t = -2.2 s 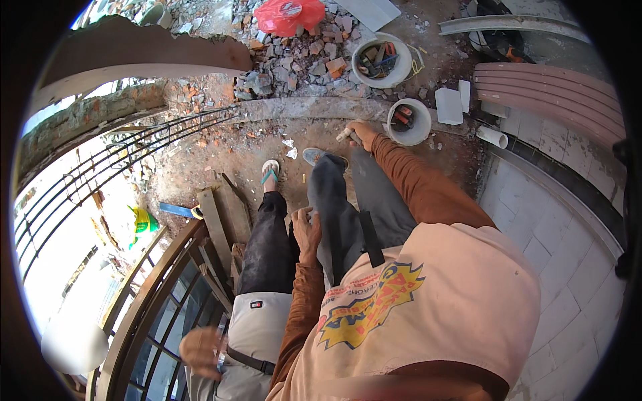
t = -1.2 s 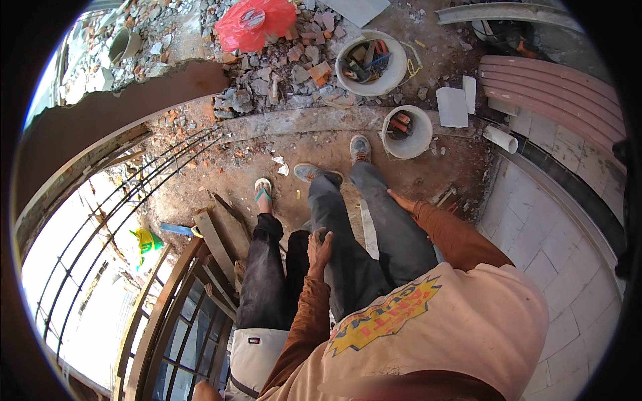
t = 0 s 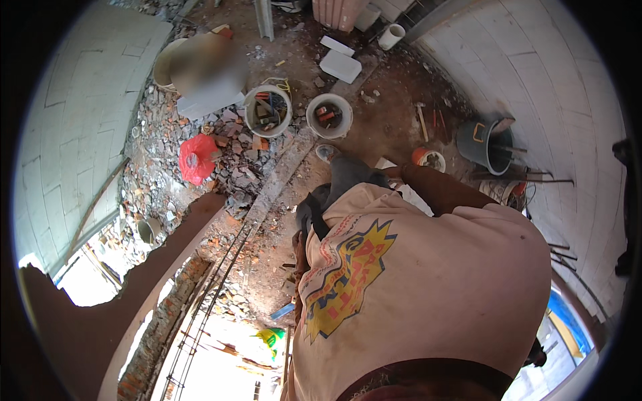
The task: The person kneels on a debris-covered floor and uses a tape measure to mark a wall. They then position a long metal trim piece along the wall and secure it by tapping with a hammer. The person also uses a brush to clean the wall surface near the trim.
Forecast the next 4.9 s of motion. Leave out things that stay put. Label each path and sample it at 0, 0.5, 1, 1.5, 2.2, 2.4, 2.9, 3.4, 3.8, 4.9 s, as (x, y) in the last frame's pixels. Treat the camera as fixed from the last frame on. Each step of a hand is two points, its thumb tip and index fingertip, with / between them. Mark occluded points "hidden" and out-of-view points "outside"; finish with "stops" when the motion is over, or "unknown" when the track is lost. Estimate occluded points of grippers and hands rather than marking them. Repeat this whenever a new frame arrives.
left hand: (305, 232)/(305, 230) (273, 210)/(272, 209) (288, 211)/(288, 211) (329, 168)/(327, 170) unknown
right hand: (371, 176)/(379, 181) (364, 202)/(366, 205) (402, 202)/(406, 199) (405, 148)/(404, 149) (419, 171)/(414, 173) (425, 177)/(422, 178) (447, 150)/(442, 149) (428, 161)/(430, 161) (429, 157)/(429, 158) (436, 156)/(436, 157)

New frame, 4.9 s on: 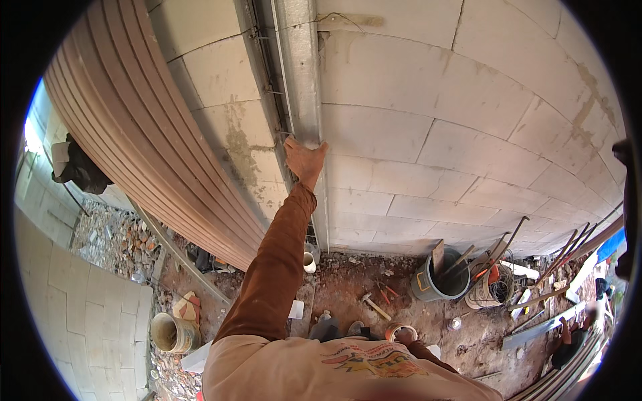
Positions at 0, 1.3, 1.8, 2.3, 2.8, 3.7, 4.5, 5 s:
left hand: (325, 144)/(293, 139) (339, 150)/(309, 134) (340, 150)/(310, 133) (339, 150)/(310, 133) (339, 151)/(309, 134) (341, 152)/(309, 136) (305, 142)/(266, 126) unknown
right hand: (390, 340)/(393, 338) (381, 314)/(384, 310) (380, 321)/(381, 317) (379, 318)/(383, 316) (380, 322)/(379, 319) (382, 322)/(382, 319) (352, 339)/(354, 340) (379, 322)/(384, 319)

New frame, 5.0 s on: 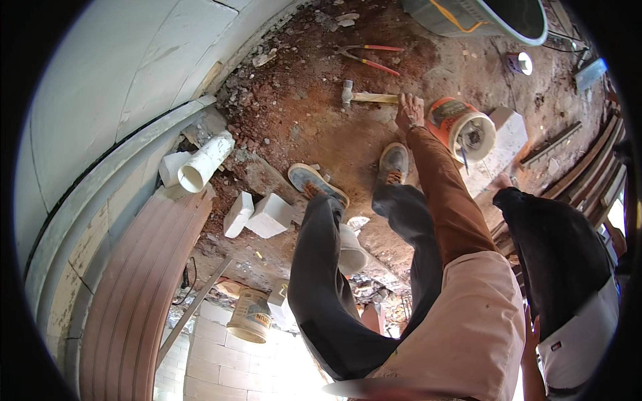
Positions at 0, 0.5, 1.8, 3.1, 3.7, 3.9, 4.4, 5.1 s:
wooden-handled hammer: (371, 97) (397, 143) hidden hidden hidden hidden hidden hidden
right hand: (401, 110)/(403, 97) (400, 132)/(399, 122) unknown

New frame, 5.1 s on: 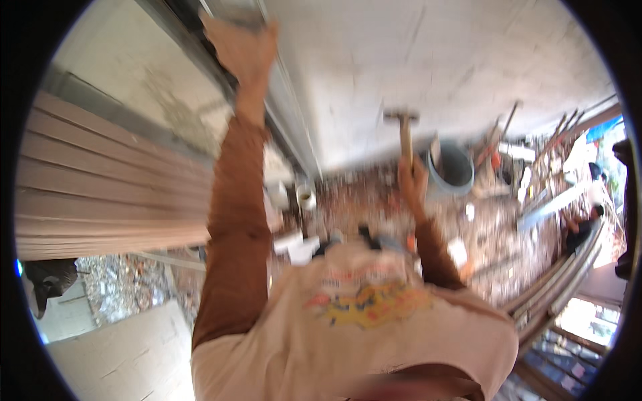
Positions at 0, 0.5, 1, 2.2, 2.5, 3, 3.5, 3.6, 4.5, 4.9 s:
wooden-handled hammer: (405, 140) (394, 144) (393, 145) outside outside (373, 32) (390, 77) (393, 82) (399, 233) (393, 265)
left hand: (265, 19)/(203, 19) (276, 24)/(207, 18) (276, 23)/(205, 18) (276, 24)/(203, 17) (277, 24)/(204, 17) (279, 23)/(210, 17) (279, 22)/(211, 16) (279, 23)/(212, 17) (324, 211)/(319, 210) (334, 270)/(332, 271)
right hand: (401, 160)/(400, 168) (395, 162)/(398, 173) (395, 164)/(399, 174) outside outside (367, 51)/(373, 54) (388, 97)/(391, 103) (390, 100)/(394, 107) (391, 235)/(391, 243) (386, 265)/(386, 271)

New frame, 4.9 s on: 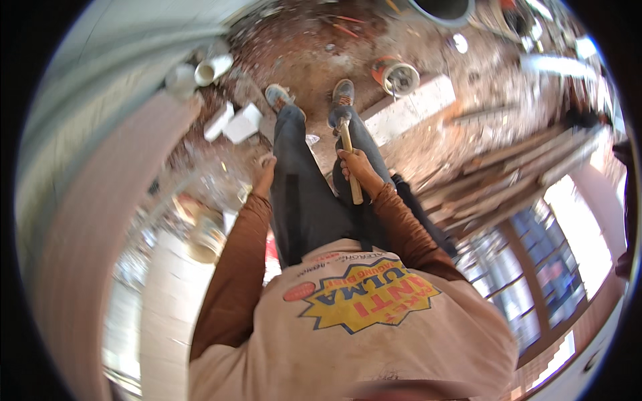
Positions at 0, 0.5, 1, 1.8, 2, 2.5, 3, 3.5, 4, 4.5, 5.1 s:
wooden-handled hammer: (348, 148) (399, 104) hidden hidden hidden (412, 63) (374, 81) (375, 58) hidden hidden hidden
metal nail: hidden hidden hidden hidden hidden (248, 220) (156, 280) hidden hidden hidden hidden
left hand: (274, 158)/(273, 155) (334, 182)/(335, 181) (290, 189)/(294, 187) (264, 175)/(266, 173) (270, 178)/(272, 177) (252, 223)/(250, 213) (169, 293)/(154, 288) unknown
right hand: (338, 151)/(340, 158) (400, 114)/(409, 117) (427, 83)/(433, 83) (401, 73)/(408, 71) (401, 70)/(407, 67) (417, 72)/(426, 70) (389, 103)/(398, 98) (373, 85)/(379, 91) (143, 226)/(206, 167) unknown

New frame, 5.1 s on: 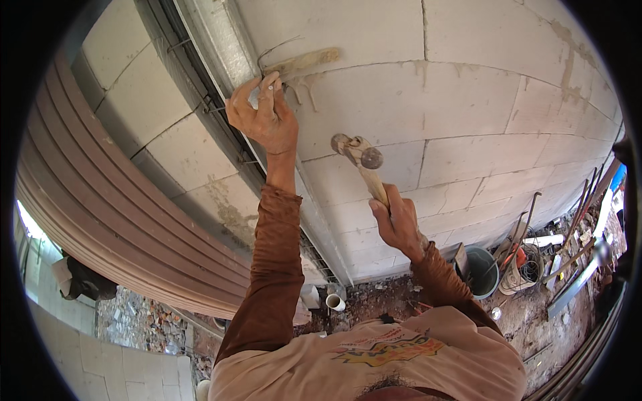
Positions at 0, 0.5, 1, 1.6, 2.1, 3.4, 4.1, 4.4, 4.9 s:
wooden-handled hammer: (371, 178) (333, 147) (315, 124) (326, 152) (343, 143) (314, 194) (310, 165) (308, 124) (332, 185)
left hand: (275, 83)/(277, 80) (282, 85)/(275, 79) (289, 85)/(277, 77) (286, 85)/(276, 74) (241, 92)/(210, 86) (248, 69)/(226, 78) (250, 69)/(224, 80) stops
right hand: (370, 202)/(374, 189) (339, 167)/(346, 149) (329, 145)/(335, 127) (332, 152)/(337, 138) (348, 156)/(356, 144) (327, 172)/(336, 164) (328, 158)/(340, 153) (331, 142)/(340, 138) (323, 166)/(331, 147)

